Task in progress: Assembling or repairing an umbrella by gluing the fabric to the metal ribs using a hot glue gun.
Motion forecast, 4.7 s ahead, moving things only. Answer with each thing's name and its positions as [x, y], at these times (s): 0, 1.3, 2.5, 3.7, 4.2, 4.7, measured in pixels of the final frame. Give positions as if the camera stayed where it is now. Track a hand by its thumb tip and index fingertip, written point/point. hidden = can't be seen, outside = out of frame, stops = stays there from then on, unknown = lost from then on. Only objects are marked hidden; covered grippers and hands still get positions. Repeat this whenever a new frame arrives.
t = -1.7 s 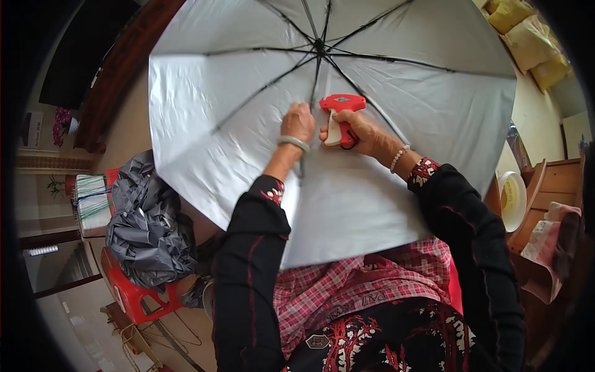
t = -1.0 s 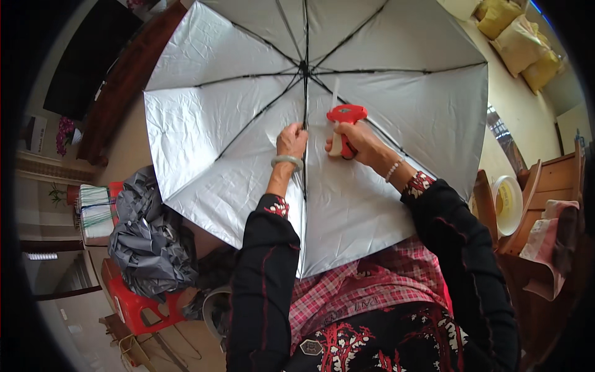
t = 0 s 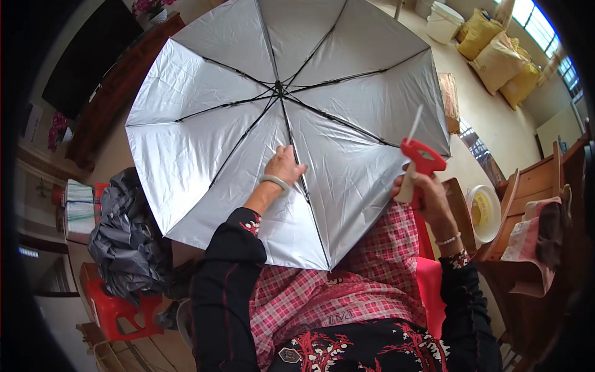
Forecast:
grey umbrella with silver lining: [281, 112] [314, 132] [302, 137] outside hidden hidden
red glue gun: [418, 166] [458, 223] [449, 255] stops
left hand: [295, 161]/[287, 151] [290, 257]/[292, 242] [304, 263]/[306, 260] [263, 258]/[276, 246] [304, 286]/[312, 270] [292, 280]/[293, 267]
right hand: [417, 172]/[407, 166] [440, 207]/[441, 208] [448, 217]/[455, 211] outside unknown

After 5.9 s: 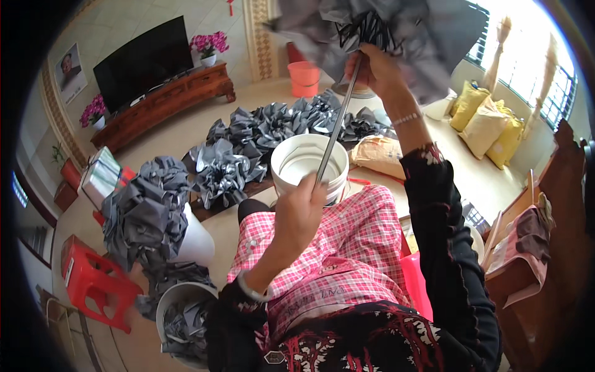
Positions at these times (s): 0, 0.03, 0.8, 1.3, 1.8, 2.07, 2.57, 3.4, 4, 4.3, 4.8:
grey umbrella with silver lining: [372, 37] [368, 41] [329, 126] [332, 148] [308, 143] [304, 127] [317, 162] [259, 128] hidden hidden hidden
grey umbrella with silver lining: [188, 327] [188, 327] [188, 327] [188, 327] [188, 327] [188, 327] [188, 327] [188, 327] [188, 327] [202, 330] [198, 323]
left hand: [321, 181]/[319, 180] [323, 171]/[319, 173] [245, 98]/[226, 89] [299, 202]/[305, 181] [285, 153]/[281, 148] [311, 148]/[295, 133] [318, 168]/[322, 161] [256, 124]/[261, 130] [207, 253]/[209, 253] [192, 304]/[185, 308] [188, 305]/[178, 308]
right hand: [357, 49]/[349, 60] [353, 56]/[345, 67] [342, 164]/[340, 173] [311, 213]/[310, 218] [283, 235]/[283, 208] [338, 111]/[349, 84] [334, 123]/[319, 113] [337, 189]/[327, 192] [335, 210]/[330, 213] [343, 210]/[338, 212] [344, 213]/[340, 216]

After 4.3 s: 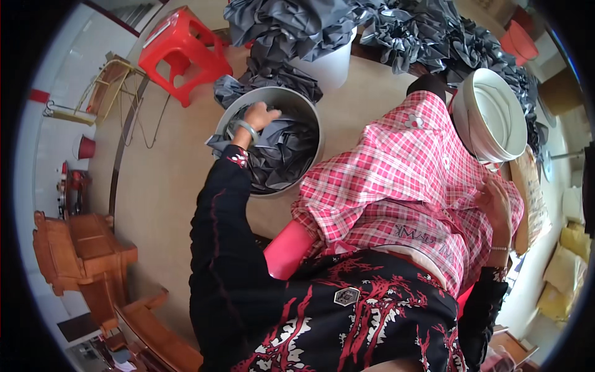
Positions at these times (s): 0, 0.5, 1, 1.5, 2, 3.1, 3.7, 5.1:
grey umbrella with silver lining: [274, 149] [281, 142] [372, 3] [530, 153] [498, 138] [487, 118] [535, 127] hidden
left hand: [283, 117]/[272, 115] [282, 116]/[266, 111] outside [500, 87]/[481, 79] [387, 91]/[388, 74] [428, 73]/[422, 64] [466, 40]/[458, 38] [517, 189]/[516, 210]
right hand: [491, 182]/[485, 178] [489, 186]/[483, 182] [469, 168]/[460, 159] [459, 148]/[449, 142] [485, 137]/[495, 123] [446, 125]/[442, 136] [473, 189]/[465, 185] [568, 119]/[563, 125]

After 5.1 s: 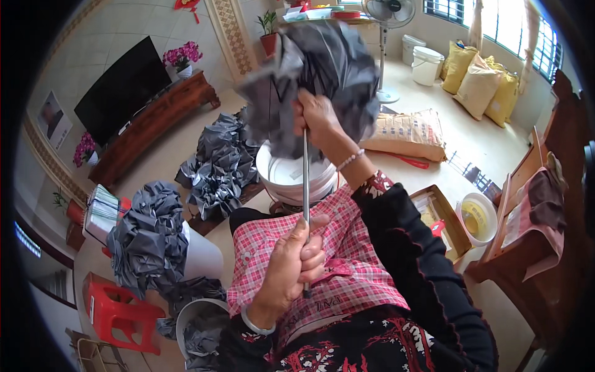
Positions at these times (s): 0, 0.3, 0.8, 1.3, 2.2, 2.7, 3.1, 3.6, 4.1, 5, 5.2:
grey umbrella with silver lining: [311, 88] [297, 42] [343, 35] [368, 40] [318, 28] [283, 133] [280, 162] [295, 159] [299, 163] [298, 145] [294, 146]
left hand: [308, 222]/[331, 224] [327, 231]/[346, 227] [318, 233]/[326, 226] [335, 263]/[340, 250] [278, 227]/[270, 214] [281, 233]/[293, 227] [305, 255]/[301, 238] [289, 246]/[296, 241] [284, 246]/[288, 247] [335, 294]/[345, 285] [319, 277]/[325, 261]
right hand: [303, 95]/[305, 107] [299, 55]/[300, 66] [332, 54]/[325, 68] [357, 34]/[350, 44] [362, 7]/outside [279, 150]/[274, 142] [311, 263]/[305, 257] [309, 271]/[307, 264] [302, 274]/[299, 266] [427, 150]/[423, 145] [424, 145]/[420, 126]

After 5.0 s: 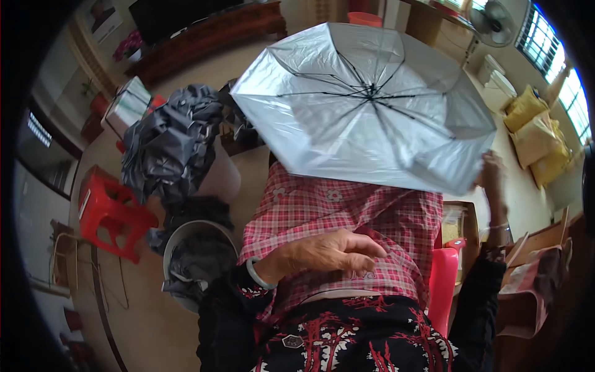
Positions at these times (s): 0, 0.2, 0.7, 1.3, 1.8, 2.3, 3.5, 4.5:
grey umbrella with silver lining: [370, 102] [371, 101] [381, 128] [378, 156] [380, 157] [378, 156] [358, 115] [353, 110]
left hand: [371, 265]/[379, 258] [369, 242]/[376, 227] [312, 198]/[320, 189] [339, 226]/[344, 221] [343, 219]/[344, 215] [331, 217]/[336, 212] [330, 169]/[327, 173] [319, 169]/[320, 172]
right hand: [485, 167]/[483, 160] [490, 161]/[494, 143] [409, 214]/[410, 211] [365, 227]/[366, 223] [364, 223]/[359, 216] [361, 221]/[367, 215] [450, 182]/[447, 179] [458, 248]/[460, 249]

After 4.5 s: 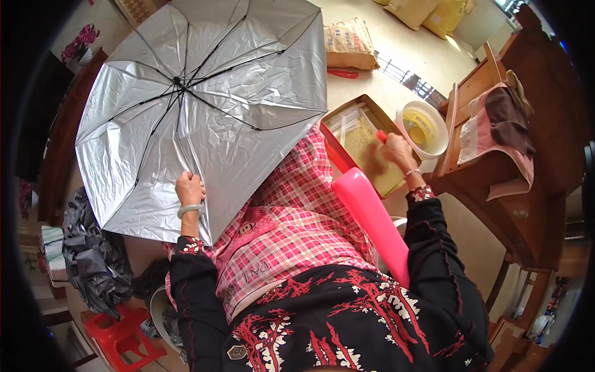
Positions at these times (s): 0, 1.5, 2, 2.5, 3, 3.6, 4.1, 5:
red glue gun: [385, 139] [220, 174] [221, 172] [221, 170] [220, 170] [216, 170] [216, 171] [222, 159]
grey umbrella with silver lining: [186, 102] [197, 123] [193, 122] [195, 125] [195, 125] [196, 123] [194, 113] [198, 115]
left hand: [195, 177]/[198, 179] [208, 173]/[213, 175] [207, 177]/[211, 180] [206, 176]/[211, 176] [206, 176]/[210, 176] [210, 176]/[213, 176] [212, 175]/[214, 176] [191, 171]/[194, 176]
right hand: [385, 146]/[390, 145] [219, 171]/[215, 176] [219, 171]/[217, 176] [219, 172]/[218, 174] [220, 173]/[218, 177] [219, 175]/[217, 179] [216, 177]/[214, 180] [224, 165]/[225, 164]

